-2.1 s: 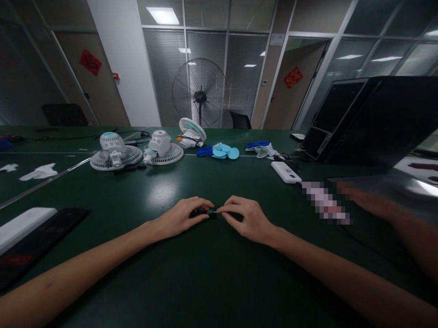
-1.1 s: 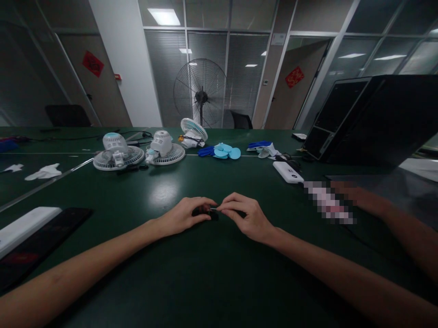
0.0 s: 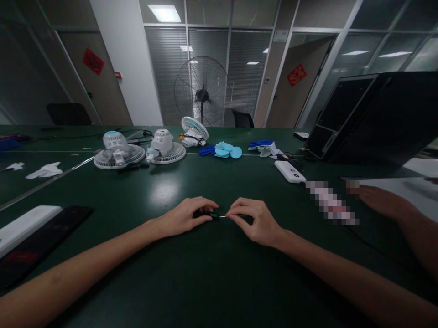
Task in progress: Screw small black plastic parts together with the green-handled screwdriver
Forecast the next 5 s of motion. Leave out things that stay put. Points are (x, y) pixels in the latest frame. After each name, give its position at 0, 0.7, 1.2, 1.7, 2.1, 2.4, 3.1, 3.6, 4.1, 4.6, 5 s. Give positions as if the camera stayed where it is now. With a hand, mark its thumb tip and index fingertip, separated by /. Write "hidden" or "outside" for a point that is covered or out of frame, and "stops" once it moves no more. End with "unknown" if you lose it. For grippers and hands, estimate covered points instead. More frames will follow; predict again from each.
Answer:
green-handled screwdriver: (238, 218) (239, 209) (238, 210) (238, 211) (238, 212) (238, 212) (237, 214) (236, 214) (236, 215) (236, 216) (235, 211)
small black plastic part: (214, 216) (209, 206) (157, 174) (159, 175) (159, 175) (159, 175) (160, 175) (160, 175) (161, 175) (162, 175) (168, 177)
left hand: (211, 219)/(218, 209) (204, 206)/(210, 202) (156, 175)/(158, 172) (156, 176)/(160, 172) (156, 174)/(158, 172) (153, 172)/(157, 168) (161, 171)/(160, 170) (161, 173)/(159, 173) (160, 174)/(158, 174) (161, 177)/(162, 173) (167, 178)/(170, 174)
right hand: (232, 217)/(226, 217) (234, 208)/(227, 207) (233, 209)/(226, 209) (233, 211)/(226, 209) (232, 211)/(225, 210) (232, 212)/(226, 210) (231, 214)/(225, 212) (230, 215)/(223, 213) (230, 215)/(223, 213) (230, 216)/(223, 214) (229, 214)/(222, 207)

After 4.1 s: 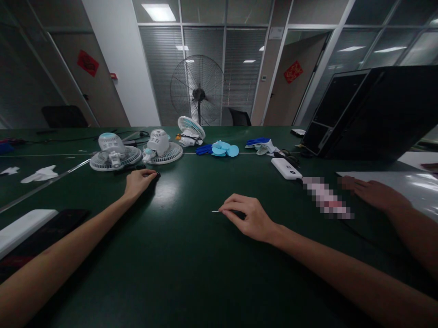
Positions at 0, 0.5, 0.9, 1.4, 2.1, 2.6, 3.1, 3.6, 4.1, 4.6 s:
green-handled screwdriver: (231, 213) (231, 213) (230, 209) (233, 211) (230, 213) (232, 208) (233, 212) (233, 204) (229, 210) (229, 205)
small black plastic part: (157, 176) (159, 175) (164, 177) (210, 211) (207, 210) (209, 210) (209, 210) (210, 210) (211, 213) (209, 208)
left hand: (156, 174)/(155, 174) (158, 178)/(159, 173) (164, 178)/(166, 174) (205, 213)/(209, 208) (205, 212)/(208, 209) (205, 212)/(209, 209) (205, 213)/(208, 209) (205, 213)/(209, 210) (206, 215)/(210, 212) (205, 210)/(209, 207)
right hand: (225, 213)/(218, 212) (225, 214)/(218, 212) (225, 212)/(218, 205) (230, 217)/(223, 208) (229, 217)/(221, 210) (229, 211)/(220, 202) (230, 216)/(221, 205) (230, 209)/(222, 201) (227, 216)/(218, 206) (228, 209)/(220, 201)

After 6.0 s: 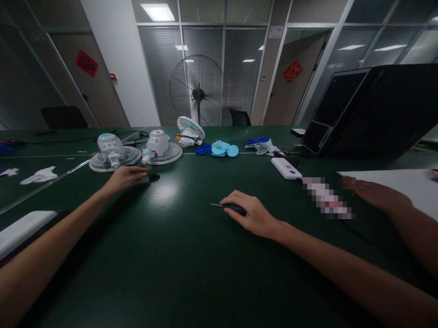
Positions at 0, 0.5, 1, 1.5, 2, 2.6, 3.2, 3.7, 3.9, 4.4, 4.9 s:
green-handled screwdriver: (230, 206) (229, 207) (229, 208) (229, 208) (229, 209) (232, 210) (236, 213) (235, 203) (234, 206) (233, 213) (231, 212)
small black plastic part: (155, 177) (155, 178) (156, 178) (155, 177) (154, 178) (209, 212) (212, 216) stops
left hand: (149, 176)/(147, 172) (156, 173)/(155, 172) (157, 176)/(156, 174) (155, 176)/(152, 175) (152, 176)/(153, 176) (208, 212)/(210, 212) (211, 221)/(217, 214) stops
right hand: (228, 213)/(220, 204) (228, 213)/(220, 205) (227, 214)/(220, 206) (227, 214)/(220, 206) (227, 216)/(220, 208) (230, 216)/(224, 210) (233, 216)/(228, 214) (233, 207)/(226, 203) (232, 210)/(226, 205) (229, 218)/(225, 215) (228, 217)/(222, 213)

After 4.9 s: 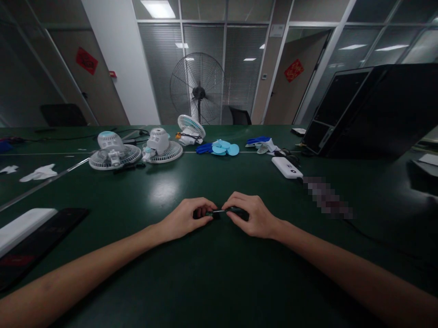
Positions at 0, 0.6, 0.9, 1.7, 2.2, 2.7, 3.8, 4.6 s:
small black plastic part: (215, 214) (214, 213) (177, 181) (154, 175) stops
left hand: (212, 219)/(218, 212) (210, 216)/(216, 211) (174, 183)/(177, 179) (153, 173)/(149, 171) (153, 171)/(152, 169) (153, 171)/(152, 169) (154, 172)/(154, 170) (157, 174)/(154, 171)

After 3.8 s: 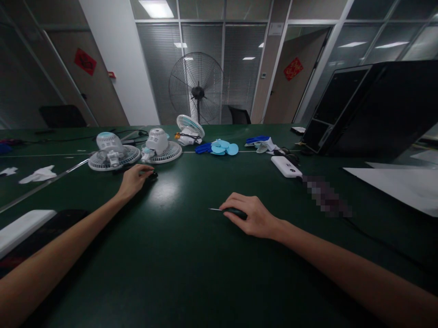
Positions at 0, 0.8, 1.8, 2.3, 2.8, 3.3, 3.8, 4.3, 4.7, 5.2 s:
small black plastic part: (153, 176) (153, 176) (195, 193) (203, 211) (202, 217) (202, 221) (177, 189) (153, 182) stops
small green circuit board: hidden hidden hidden (206, 213) (205, 216) (194, 222) (183, 229) hidden hidden hidden
left hand: (153, 173)/(153, 170) (155, 175)/(153, 171) (192, 196)/(197, 194) (205, 219)/(211, 205) (204, 222)/(210, 207) (203, 225)/(209, 213) (176, 192)/(182, 187) (188, 226)/(194, 218) (172, 211)/(181, 210) (152, 173)/(154, 170)

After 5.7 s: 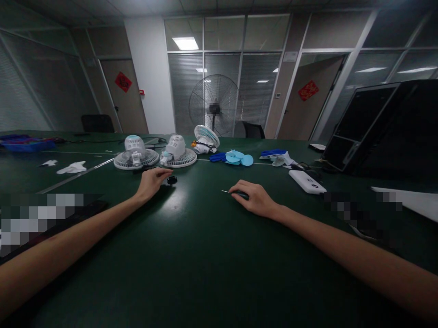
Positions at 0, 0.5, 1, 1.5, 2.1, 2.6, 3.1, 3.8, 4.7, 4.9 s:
green-handled screwdriver: (237, 193) (236, 193) (237, 194) (236, 194) (237, 208) (247, 225) (251, 244) (251, 238) stops
small black plastic part: (172, 179) (173, 180) (174, 179) (174, 180) (206, 202) (220, 231) (218, 249) (221, 253) (181, 185) (181, 185)
small green circuit board: hidden hidden hidden hidden hidden (219, 230) (217, 249) (210, 256) (200, 256) (200, 256)
left hand: (172, 174)/(173, 173) (172, 177)/(172, 175) (174, 178)/(173, 176) (175, 178)/(176, 176) (203, 202)/(210, 202) (220, 235)/(221, 227) (216, 261)/(214, 252) (219, 268)/(218, 257) (185, 187)/(183, 183) (193, 200)/(199, 196)
right hand: (235, 196)/(230, 193) (235, 197)/(229, 193) (235, 197)/(229, 193) (234, 197)/(229, 193) (236, 213)/(230, 209) (243, 228)/(238, 225) (248, 247)/(242, 250) (247, 241)/(240, 239) stops

